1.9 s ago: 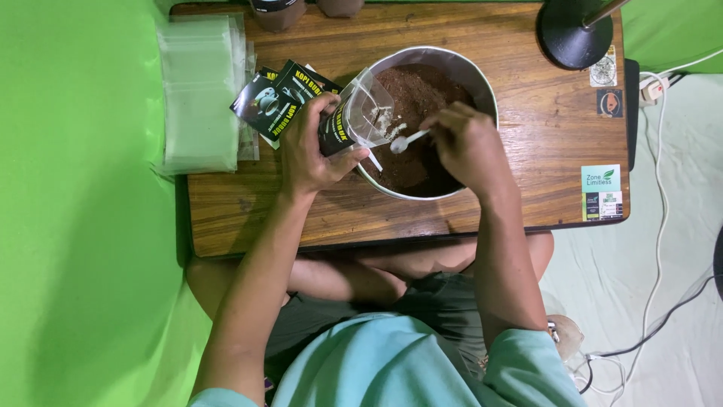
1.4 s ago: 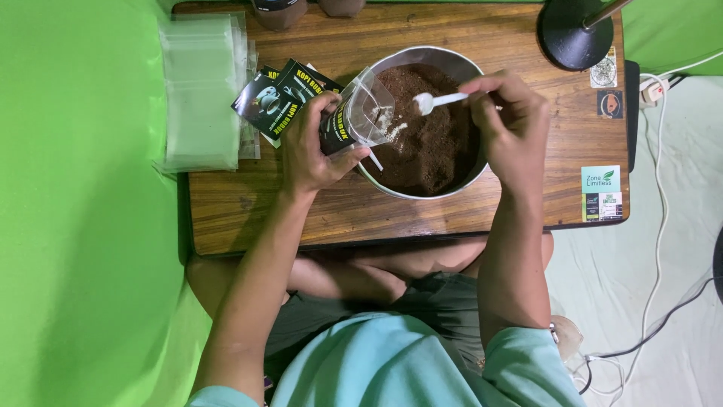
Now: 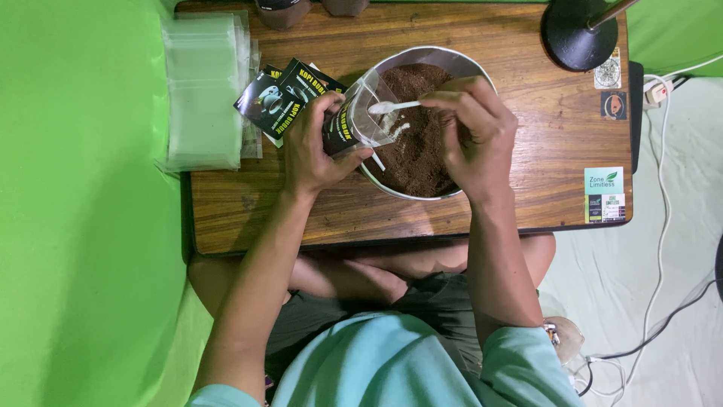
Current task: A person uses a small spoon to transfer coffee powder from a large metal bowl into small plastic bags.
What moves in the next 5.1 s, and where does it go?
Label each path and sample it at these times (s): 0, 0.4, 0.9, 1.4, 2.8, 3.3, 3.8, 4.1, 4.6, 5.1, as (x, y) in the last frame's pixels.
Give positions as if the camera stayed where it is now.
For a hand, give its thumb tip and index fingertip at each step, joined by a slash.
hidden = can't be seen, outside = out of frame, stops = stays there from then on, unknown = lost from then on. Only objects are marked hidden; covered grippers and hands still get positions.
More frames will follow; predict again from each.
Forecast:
small white plastic spoon: (396, 105) (420, 135) (429, 127) (409, 97) (423, 137) (409, 96) (405, 94) (406, 100) (411, 159) (428, 132)
right hand: (449, 108)/(424, 101) (452, 129)/(437, 126) (464, 117)/(449, 116) (449, 92)/(436, 88) (452, 129)/(437, 129) (451, 94)/(434, 84) (449, 88)/(435, 88) (463, 95)/(434, 97) (433, 149)/(422, 151) (464, 121)/(446, 122)

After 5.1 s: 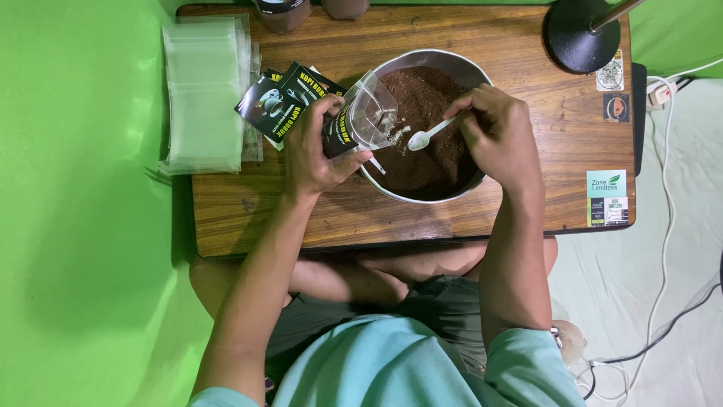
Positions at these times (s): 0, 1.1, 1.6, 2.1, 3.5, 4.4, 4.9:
small white plastic spoon: (430, 133) (406, 99) (409, 92) (424, 124) (409, 93) (419, 129) (427, 128)
right hand: (467, 123)/(449, 123) (445, 96)/(428, 86) (447, 91)/(433, 82) (465, 114)/(444, 116) (447, 86)/(430, 79) (444, 126)/(436, 122) (460, 117)/(445, 117)

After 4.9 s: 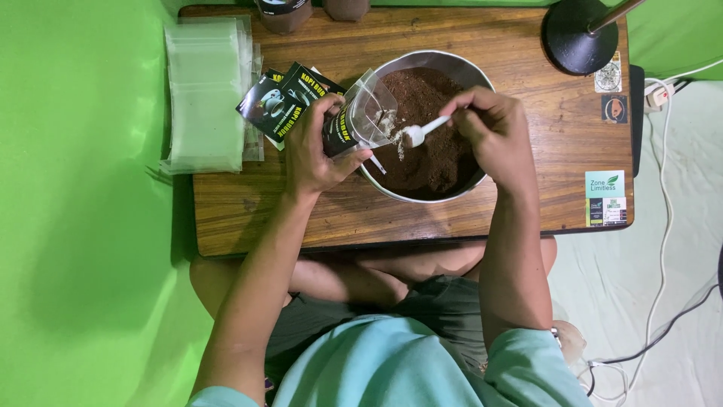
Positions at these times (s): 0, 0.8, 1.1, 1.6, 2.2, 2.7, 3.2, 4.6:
small white plastic spoon: (427, 128) (404, 99) (417, 95) (406, 141) (438, 83) (409, 94) (447, 92) (408, 98)
right hand: (460, 117)/(445, 117) (452, 94)/(430, 89) (463, 90)/(447, 93) (429, 133)/(415, 135) (470, 80)/(464, 74) (448, 88)/(436, 86) (493, 86)/(477, 86) (456, 94)/(433, 89)

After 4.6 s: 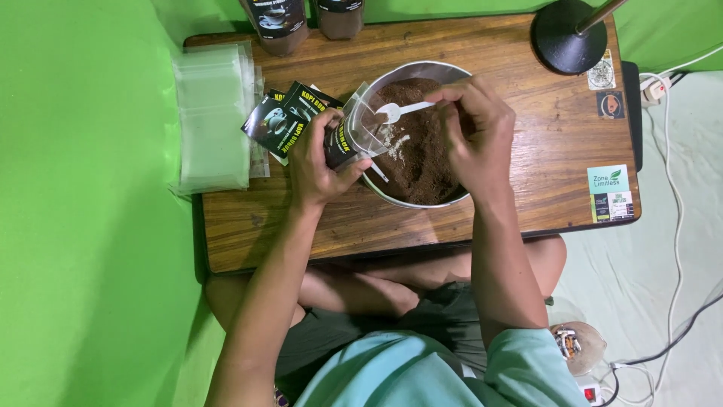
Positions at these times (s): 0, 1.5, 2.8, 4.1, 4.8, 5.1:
small white plastic spoon: (406, 110) (415, 123) (404, 125) (408, 114) (426, 109) (413, 103)
clear plastic bag with black coffee label: (354, 131) (311, 128) (357, 130) stops
left hand: (370, 161)/(340, 116) (314, 139)/(328, 124) (370, 163)/(343, 107) stops
right hand: (452, 102)/(428, 99) (448, 125)/(435, 121) (428, 116)/(416, 111) (440, 111)/(426, 101) (459, 100)/(446, 100) (451, 96)/(438, 96)

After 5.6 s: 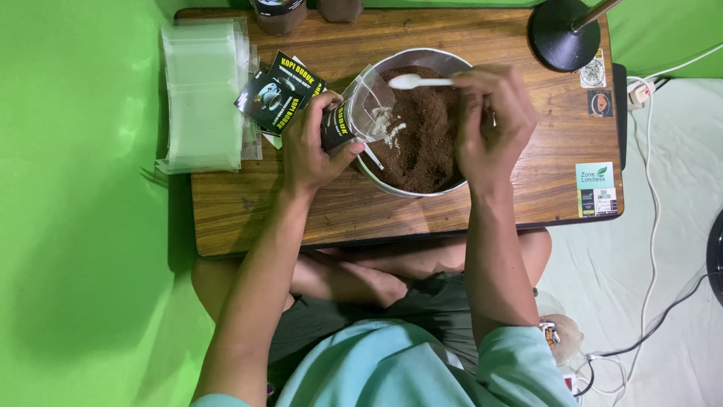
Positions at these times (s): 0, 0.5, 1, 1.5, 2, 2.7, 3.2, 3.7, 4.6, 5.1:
small white plastic spoon: (421, 81) (393, 122) (437, 83) (410, 83) (392, 119) (397, 96) (402, 87) (410, 92) (426, 88) (398, 92)
right hand: (470, 82)/(455, 77) (423, 117)/(409, 115) (476, 80)/(468, 73) (451, 79)/(437, 78) (419, 115)/(406, 111) (436, 89)/(420, 87) (446, 81)/(433, 77) (439, 92)/(431, 81) (466, 82)/(455, 77) (449, 99)/(425, 82)

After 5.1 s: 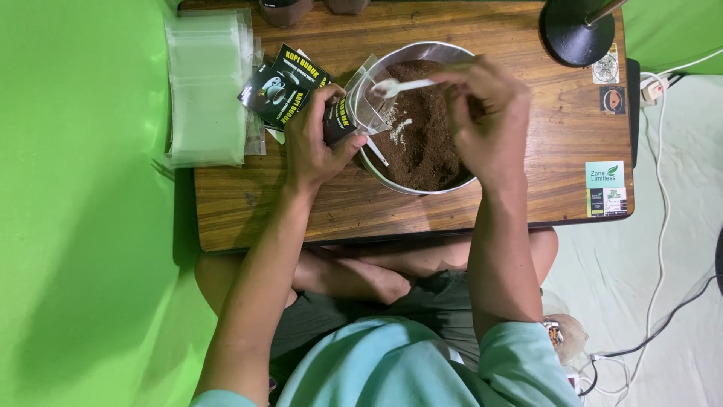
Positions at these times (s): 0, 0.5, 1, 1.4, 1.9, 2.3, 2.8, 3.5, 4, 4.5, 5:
small white plastic spoon: (403, 86) (434, 87) (410, 116) (412, 117) (409, 118) (410, 118) (409, 119) (400, 116) (397, 117) (393, 122) (433, 92)
clear plastic bag with black coffee label: (357, 105) (354, 104) (312, 106) (303, 123) (309, 124) (308, 123) (312, 125) (309, 135) (312, 134) (333, 115) (341, 130)
left hand: (365, 138)/(345, 93) (366, 141)/(342, 88) (347, 127)/(321, 84) (347, 136)/(327, 105) (349, 146)/(328, 107) (348, 150)/(321, 106) (344, 146)/(329, 111) (354, 163)/(319, 121) (346, 163)/(318, 114) (365, 147)/(331, 99) (364, 159)/(338, 103)
right hand: (455, 93)/(431, 75) (473, 89)/(462, 81) (438, 119)/(428, 113) (438, 119)/(428, 115) (438, 118)/(429, 116) (439, 118)/(429, 115) (434, 121)/(426, 117) (421, 117)/(418, 114) (418, 122)/(417, 115) (416, 125)/(408, 121) (458, 102)/(452, 95)

